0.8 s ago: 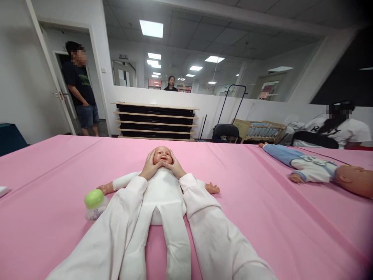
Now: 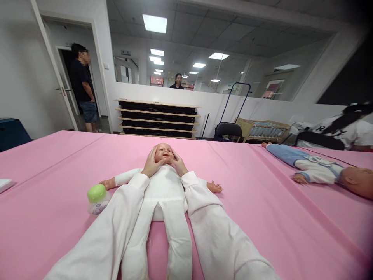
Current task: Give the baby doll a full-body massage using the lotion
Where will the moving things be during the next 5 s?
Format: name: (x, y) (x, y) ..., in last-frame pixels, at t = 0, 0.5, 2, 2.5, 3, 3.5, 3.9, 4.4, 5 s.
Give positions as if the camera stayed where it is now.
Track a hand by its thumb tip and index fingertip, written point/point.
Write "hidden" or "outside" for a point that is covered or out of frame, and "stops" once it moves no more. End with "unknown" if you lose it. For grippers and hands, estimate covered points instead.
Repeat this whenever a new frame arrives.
lotion bottle with green cap: (99, 199) (99, 199) (99, 199) (99, 199) (99, 199) (99, 198) (101, 195) (115, 194) (113, 196)
left hand: (164, 159)/(157, 146) (164, 158)/(157, 146) (164, 157)/(156, 146) (163, 158)/(156, 146) (155, 171)/(158, 164) (102, 193)/(99, 178) (111, 198)/(91, 179) (105, 198)/(109, 188) (101, 199)/(107, 189)
right hand: (168, 156)/(171, 147) (166, 158)/(170, 147) (167, 157)/(170, 147) (167, 158)/(170, 147) (174, 155)/(176, 149) (138, 179)/(131, 178) (137, 187)/(130, 183) (141, 178)/(120, 193) (139, 178)/(117, 195)

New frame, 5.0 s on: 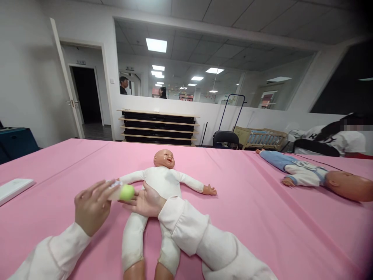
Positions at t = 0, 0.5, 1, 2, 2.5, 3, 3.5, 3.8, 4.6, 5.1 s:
lotion bottle with green cap: (119, 192) (109, 192) stops
left hand: (111, 193)/(116, 184) (114, 194)/(101, 179) (173, 244)/(175, 194) (190, 249)/(194, 201) (175, 205)/(181, 206) (154, 186)/(160, 186) (168, 195)/(176, 192) (167, 198)/(164, 199) (170, 209)/(165, 208) (166, 195)/(166, 194)

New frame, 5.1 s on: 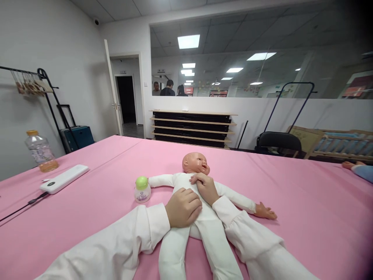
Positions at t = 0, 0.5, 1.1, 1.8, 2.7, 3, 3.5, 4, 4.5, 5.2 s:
left hand: (202, 209)/(201, 208) (211, 228)/(218, 219) (212, 233)/(217, 223) (210, 225)/(217, 218) (202, 217)/(199, 216) (209, 229)/(217, 223) (206, 227)/(215, 224) (200, 216)/(203, 215) (200, 211)/(205, 214) (198, 214)/(202, 218)
right hand: (198, 180)/(192, 185) (195, 182)/(185, 182) (192, 186)/(181, 186) (193, 184)/(183, 182) (197, 184)/(189, 188) (192, 186)/(181, 186) (193, 186)/(181, 188) (196, 187)/(188, 189) (198, 183)/(190, 186) (198, 188)/(187, 190)

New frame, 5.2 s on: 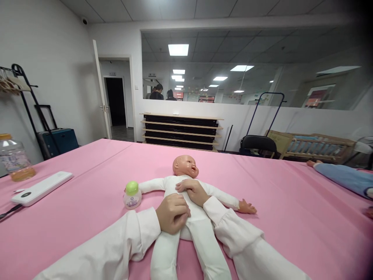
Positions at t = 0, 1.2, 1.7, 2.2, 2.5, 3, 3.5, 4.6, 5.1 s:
left hand: (188, 214)/(192, 218) (170, 183)/(173, 178) (163, 190)/(169, 179) (158, 200)/(167, 191) (162, 255)/(176, 240) (165, 259)/(178, 241) (166, 263)/(178, 242) unknown
right hand: (188, 189)/(178, 192) (208, 196)/(203, 186) (209, 200)/(203, 188) (220, 211)/(214, 195) (218, 270)/(202, 239) (217, 279)/(201, 248) outside/(202, 243) unknown

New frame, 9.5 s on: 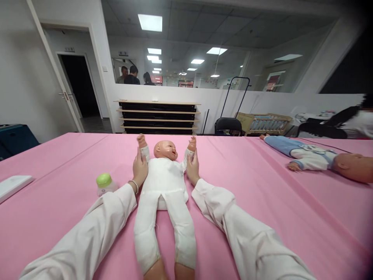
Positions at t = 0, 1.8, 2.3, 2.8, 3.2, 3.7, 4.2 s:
left hand: (144, 156)/(139, 149) (136, 188)/(140, 177) (136, 189)/(139, 177) (140, 175)/(134, 169) (144, 155)/(145, 156) (145, 157)/(145, 156) (146, 159)/(148, 155)

